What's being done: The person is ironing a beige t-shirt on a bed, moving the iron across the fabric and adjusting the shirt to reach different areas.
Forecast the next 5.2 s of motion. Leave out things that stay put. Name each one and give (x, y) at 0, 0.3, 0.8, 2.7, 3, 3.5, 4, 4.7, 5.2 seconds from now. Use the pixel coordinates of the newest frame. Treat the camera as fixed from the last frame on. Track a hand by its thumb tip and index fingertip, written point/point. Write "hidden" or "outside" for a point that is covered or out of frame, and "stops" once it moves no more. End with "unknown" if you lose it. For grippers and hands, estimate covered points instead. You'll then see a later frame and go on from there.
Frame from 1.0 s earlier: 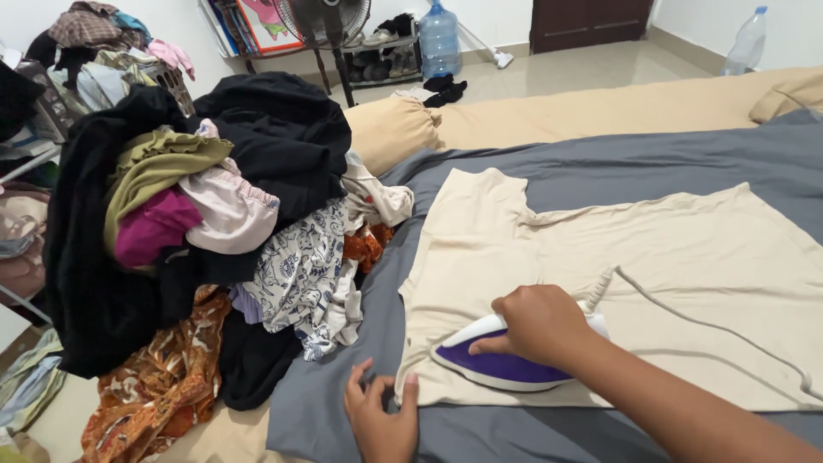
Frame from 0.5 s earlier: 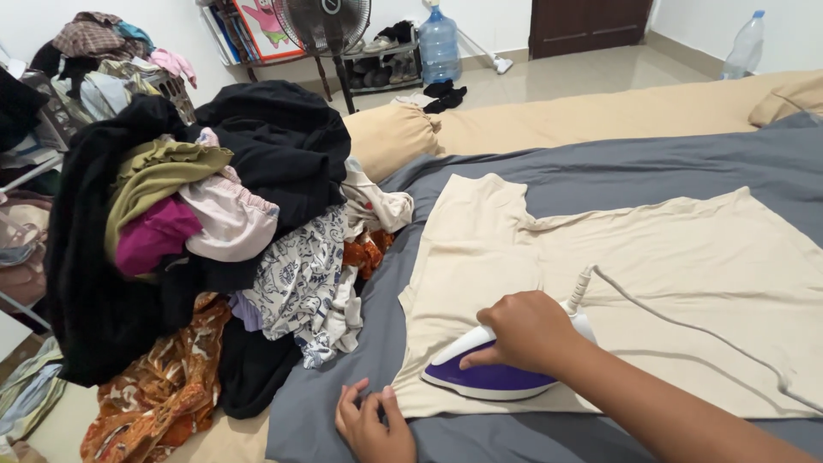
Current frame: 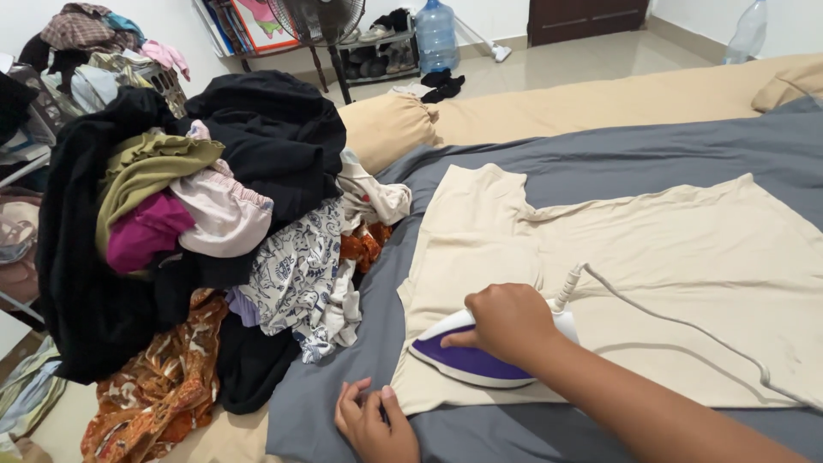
purple and white iron: (489, 354) (486, 354) (487, 383) outside outside outside outside outside outside
beige t-shirt: (608, 286) (608, 286) (608, 286) (618, 310) (634, 304) (612, 301) (614, 302) (605, 297) (603, 294)
left hand: (390, 393)/(390, 399) (390, 394)/(391, 399) (369, 404)/(380, 397) (480, 256)/(479, 246) (479, 280)/(483, 276) (503, 395)/(514, 359) (564, 397)/(560, 368) (434, 317)/(419, 322) (428, 311)/(413, 302)
right hand: (445, 347)/(488, 321) (446, 350)/(484, 322) (448, 384)/(481, 342) outside outside outside outside outside (808, 324)/outside

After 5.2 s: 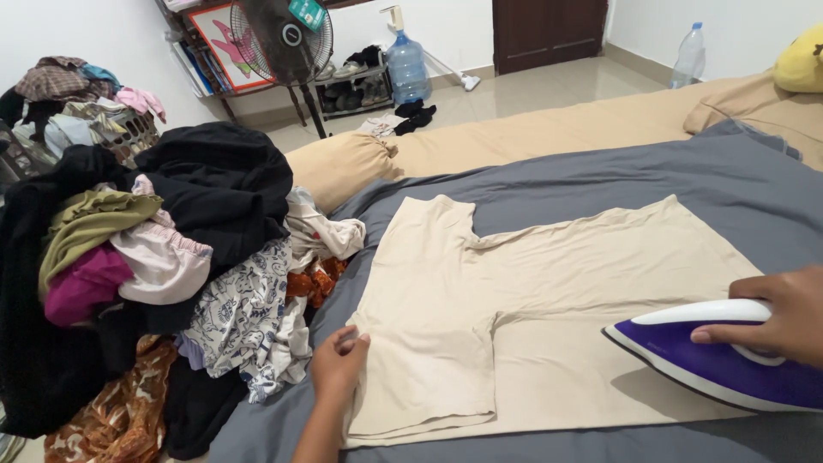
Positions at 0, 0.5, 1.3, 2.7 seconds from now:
purple and white iron: (715, 358) (524, 367) (419, 387) (417, 392)
left hand: (365, 342)/(355, 333) (296, 378)/(300, 360) (287, 379)/(306, 362) (295, 388)/(310, 369)
right hand: (698, 338)/(735, 332) (492, 361)/(522, 329) (390, 394)/(420, 356) (384, 391)/(418, 358)

